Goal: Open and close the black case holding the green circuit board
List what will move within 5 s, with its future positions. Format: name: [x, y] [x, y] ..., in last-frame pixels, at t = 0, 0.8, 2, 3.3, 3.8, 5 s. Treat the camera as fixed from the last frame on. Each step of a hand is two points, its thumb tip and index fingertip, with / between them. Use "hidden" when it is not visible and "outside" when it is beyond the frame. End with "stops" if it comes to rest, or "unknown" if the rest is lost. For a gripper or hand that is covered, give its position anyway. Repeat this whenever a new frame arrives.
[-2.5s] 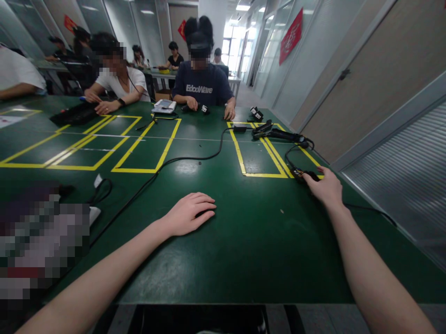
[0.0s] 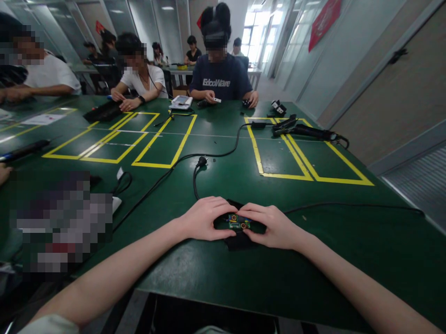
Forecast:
green circuit board with power cord: [238, 222] [236, 209] [237, 204] [238, 204] [237, 210] [236, 206]
black plastic case lid: [235, 205] [234, 191] stops
black plastic case base: [240, 241] [238, 220] [238, 220] [238, 220] [238, 220] [237, 210]
left hand: [236, 235]/[238, 215] [227, 212]/[234, 206] [219, 202]/[225, 194] [220, 202]/[217, 208] [219, 207]/[215, 212] [220, 207]/[217, 208]
right hand: [245, 228]/[233, 219] [245, 213]/[235, 202] [250, 209]/[243, 195] [259, 204]/[254, 206] [255, 208]/[252, 210] [254, 208]/[247, 205]

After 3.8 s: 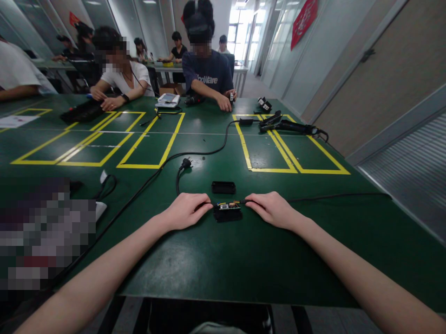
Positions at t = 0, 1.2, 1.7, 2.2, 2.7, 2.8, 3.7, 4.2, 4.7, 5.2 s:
black plastic case lid: [224, 187] [224, 187] [224, 187] [224, 187] [224, 188] [224, 189] [227, 191] [229, 192] [226, 203] [226, 202]
left hand: [211, 205]/[207, 210] [211, 205]/[208, 206] [211, 204]/[214, 202] [212, 203]/[213, 207] [220, 212]/[219, 190] [219, 211]/[220, 193] [216, 212]/[222, 184] [216, 212]/[222, 186] [217, 213]/[217, 206] [218, 213]/[216, 206]
right hand: [246, 203]/[242, 205] [245, 203]/[238, 201] [245, 202]/[236, 204] [242, 205]/[237, 205] [239, 199]/[228, 190] [239, 198]/[229, 193] [239, 195]/[233, 186] [242, 190]/[235, 189] [236, 203]/[238, 206] [236, 206]/[236, 206]

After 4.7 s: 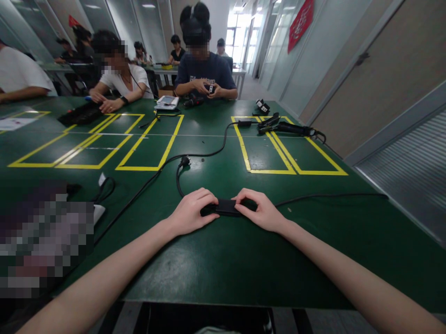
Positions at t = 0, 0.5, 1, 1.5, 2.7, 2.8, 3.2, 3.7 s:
black plastic case lid: [226, 205] [225, 204] [228, 206] [234, 209] [230, 211] [230, 213] [226, 217] [252, 188]
black plastic case base: [226, 212] [226, 213] [228, 214] [233, 217] [232, 219] [231, 221] [226, 221] [250, 193]
left hand: [216, 215]/[217, 208] [218, 215]/[216, 208] [218, 213]/[219, 209] [223, 218]/[224, 212] [232, 214]/[224, 216] [232, 215]/[222, 221] [232, 226]/[222, 216] [225, 212]/[227, 192]
right hand: [236, 205]/[237, 208] [236, 207]/[236, 208] [238, 204]/[242, 208] [235, 217]/[236, 209] [242, 215]/[229, 212] [243, 215]/[230, 215] [236, 222]/[228, 216] [253, 190]/[246, 180]

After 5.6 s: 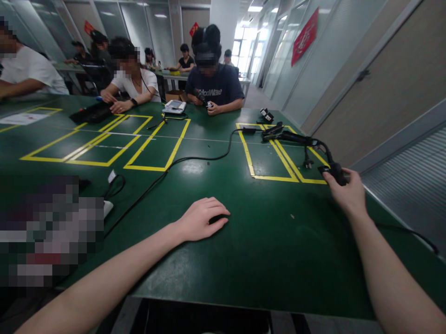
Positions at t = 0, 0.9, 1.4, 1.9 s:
black plastic case base: [328, 173] hidden hidden [314, 188]

